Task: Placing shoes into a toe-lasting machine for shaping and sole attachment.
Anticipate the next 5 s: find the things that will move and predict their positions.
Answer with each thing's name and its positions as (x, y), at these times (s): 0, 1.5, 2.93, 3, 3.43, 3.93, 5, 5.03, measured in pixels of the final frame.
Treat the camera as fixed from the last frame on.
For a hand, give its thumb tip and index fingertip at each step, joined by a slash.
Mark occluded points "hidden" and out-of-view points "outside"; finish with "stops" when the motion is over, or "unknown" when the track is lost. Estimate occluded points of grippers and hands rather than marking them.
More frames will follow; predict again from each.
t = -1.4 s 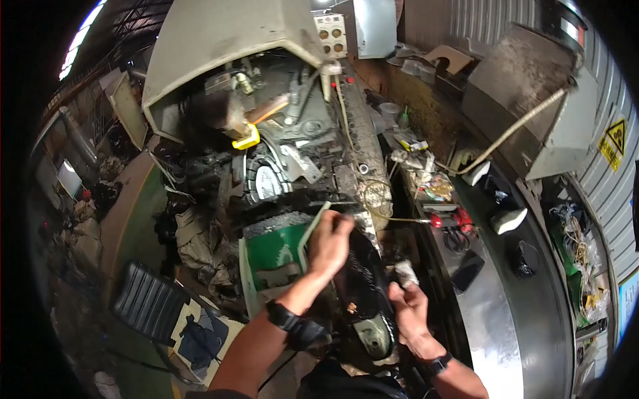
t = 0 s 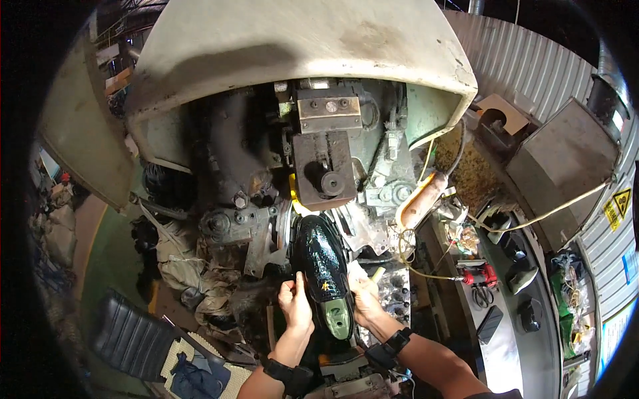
black patent shoe on green last: (323, 271) (321, 279) (333, 288) stops
left hand: (297, 274)/(301, 284) (294, 279)/(314, 275) (249, 330)/(241, 320) (253, 334)/(243, 325) outside/(313, 392) outside/(322, 397) outside/(212, 394) outside/(211, 392)
right hand: (347, 275)/(343, 276) (355, 273)/(334, 273) (392, 332)/(383, 334) (393, 340)/(386, 341) (374, 354)/(371, 349) (376, 354)/(367, 352) (349, 397)/(304, 398) (350, 398)/(306, 398)

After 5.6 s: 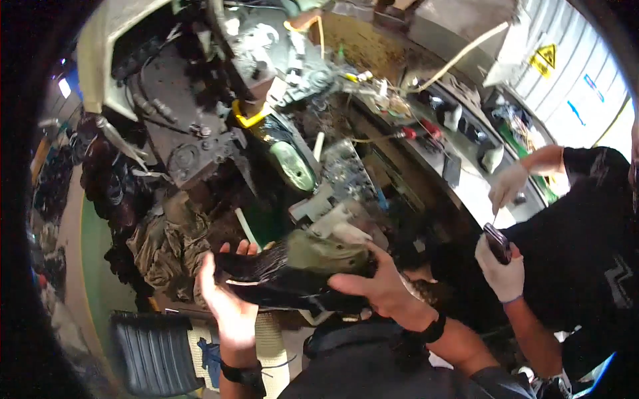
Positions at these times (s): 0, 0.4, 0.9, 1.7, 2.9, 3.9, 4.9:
black patent shoe on green last: (286, 153) (286, 153) (286, 153) (286, 153) (253, 272) (290, 296) (326, 292)
black patent shoe on green last: (295, 274) (294, 286) (290, 285) (342, 258) (386, 273) (394, 274) (384, 267)
left hand: (204, 256)/(225, 245) (211, 262)/(225, 256) (226, 258)/(237, 251) (263, 205)/(268, 196) (248, 291)/(236, 263) (279, 307)/(278, 264) (331, 290)/(329, 282)
right hand: (339, 280)/(335, 246) (323, 321)/(325, 257) (323, 325)/(324, 252) (389, 298)/(397, 244) (442, 282)/(418, 266) (447, 285)/(425, 274) (430, 280)/(416, 263)

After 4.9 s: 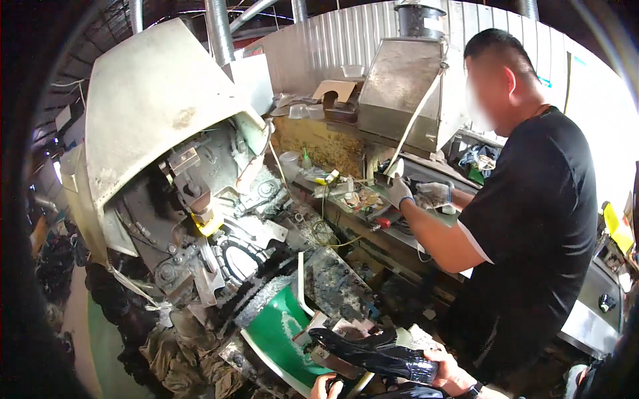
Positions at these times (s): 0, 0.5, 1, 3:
black patent shoe on green last: (334, 386) (337, 388) (327, 390) (454, 245)
black patent shoe on green last: (377, 354) (371, 358) (360, 362) (494, 276)
left hand: (338, 383)/(335, 377) (343, 385)/(338, 378) (326, 396)/(314, 386) (387, 221)/(387, 225)
right hand: (426, 353)/(411, 341) (422, 354)/(405, 347) (411, 357)/(396, 356) (505, 285)/(504, 286)

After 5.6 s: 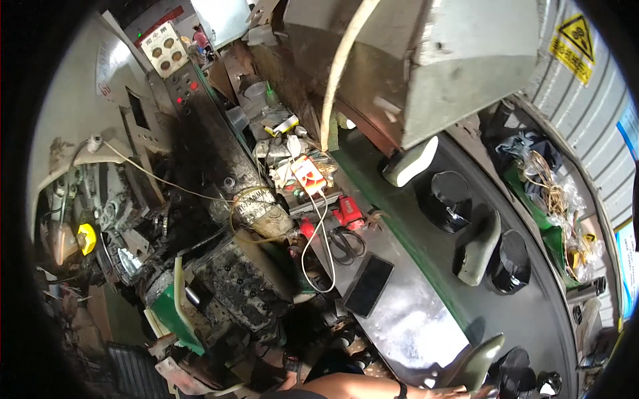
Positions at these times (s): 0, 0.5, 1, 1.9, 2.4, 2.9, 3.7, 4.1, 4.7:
black patent shoe upper: (513, 373) (497, 395) outside (444, 366) (420, 363) (353, 369) (128, 282) (134, 266) (151, 276)
green shoe last: (476, 365) (487, 356) (454, 362) (420, 396) (407, 396) outside (141, 324) (144, 305) (164, 314)
left hand: outside (448, 358)/(459, 351) (442, 388)/(454, 370) (466, 332)/(461, 329) (442, 340)/(436, 322) (350, 336)/(335, 324) (120, 300)/(126, 298) (126, 283)/(131, 283) (142, 290)/(147, 290)
right hand: (484, 355)/(484, 347) (499, 398)/(506, 387) outside (392, 394)/outside outside/(420, 390) (387, 377)/(377, 367) (144, 292)/(144, 287) (145, 273)/(148, 269) (157, 272)/(161, 267)

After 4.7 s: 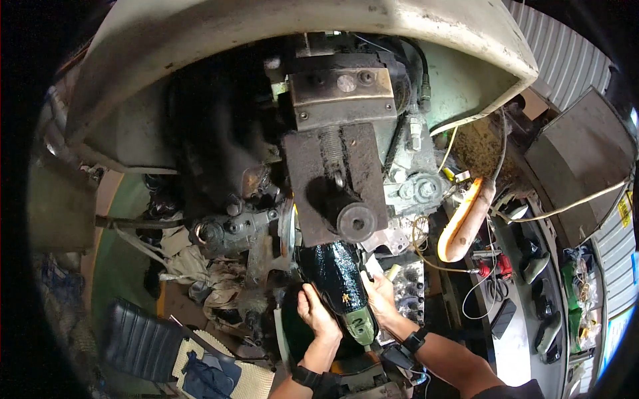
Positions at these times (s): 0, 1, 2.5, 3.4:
black patent shoe upper: (332, 272) (333, 264) (330, 258) hidden
left hand: (305, 285)/(316, 287) (309, 284)/(322, 275) (301, 302)/(306, 299) (487, 371)/(497, 359)
right hand: (361, 273)/(358, 267) (366, 277)/(365, 272) (376, 286)/(374, 286) (523, 361)/(518, 358)

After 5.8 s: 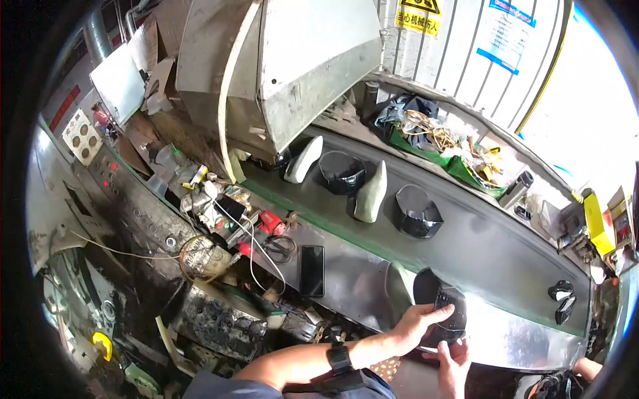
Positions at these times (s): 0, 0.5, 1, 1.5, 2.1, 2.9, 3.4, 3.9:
black patent shoe upper: (440, 311) (407, 325) (422, 288) (398, 315) (391, 315) (365, 316) (212, 363) (134, 349)
green shoe last: (401, 287) (401, 287) (401, 287) (401, 287) (416, 341) (388, 353) outside (148, 390)
left hand: (452, 304)/(458, 316) (425, 303)/(429, 319) (430, 278)/(428, 293) (400, 279)/(399, 286) (394, 274)/(383, 274) (363, 276)/(348, 275) (145, 335)/(152, 336) (130, 374)/(133, 362)
right hand: (442, 347)/(465, 325) (408, 372)/(426, 361) (442, 307)/(440, 299) (396, 366)/(402, 348) (391, 359)/(417, 332) (394, 318)/(398, 309) (216, 365)/(221, 357) (144, 354)/(144, 355)

